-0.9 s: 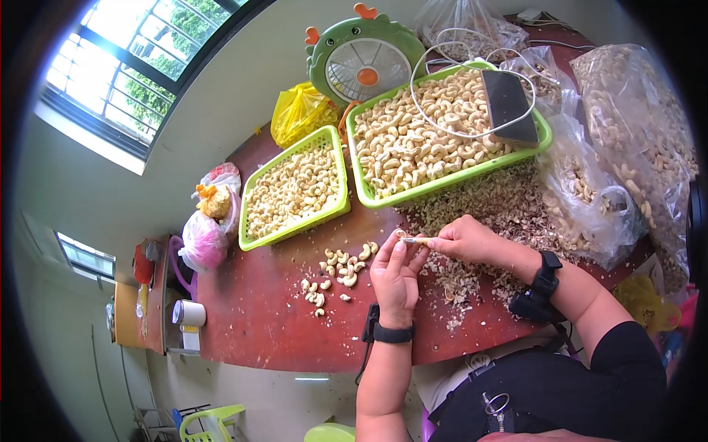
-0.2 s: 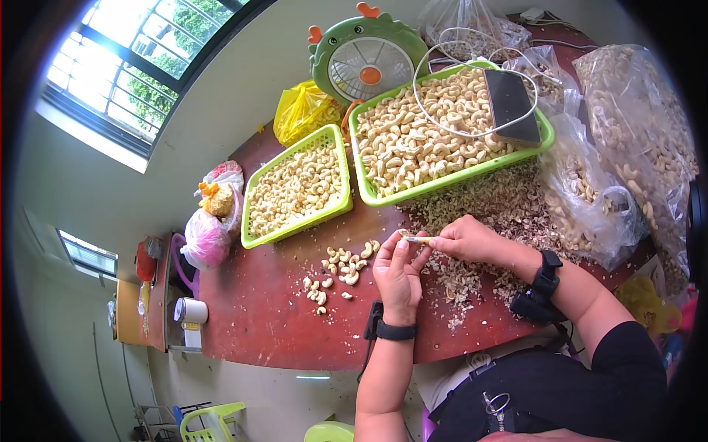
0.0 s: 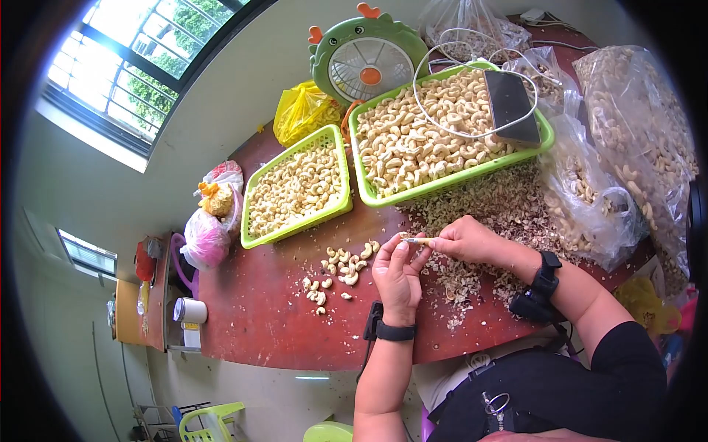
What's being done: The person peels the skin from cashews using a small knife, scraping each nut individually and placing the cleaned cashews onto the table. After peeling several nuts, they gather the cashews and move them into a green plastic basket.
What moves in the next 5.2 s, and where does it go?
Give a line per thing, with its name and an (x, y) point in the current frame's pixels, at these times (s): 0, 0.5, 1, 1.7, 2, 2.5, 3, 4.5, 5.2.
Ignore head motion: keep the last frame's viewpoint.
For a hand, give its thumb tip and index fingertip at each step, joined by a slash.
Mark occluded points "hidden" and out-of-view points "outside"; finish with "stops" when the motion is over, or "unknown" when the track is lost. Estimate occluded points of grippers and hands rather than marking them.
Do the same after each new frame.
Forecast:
small peeling knife: (420, 240) (425, 242) (423, 238) (422, 238) (423, 238) (422, 237) (429, 225) (423, 243) (427, 233)
right hand: (431, 245)/(448, 257) (432, 246)/(447, 257) (432, 242)/(450, 256) (432, 243)/(449, 254) (432, 240)/(452, 255) (432, 241)/(449, 255) (436, 231)/(455, 245) (430, 246)/(451, 257) (435, 237)/(458, 250)

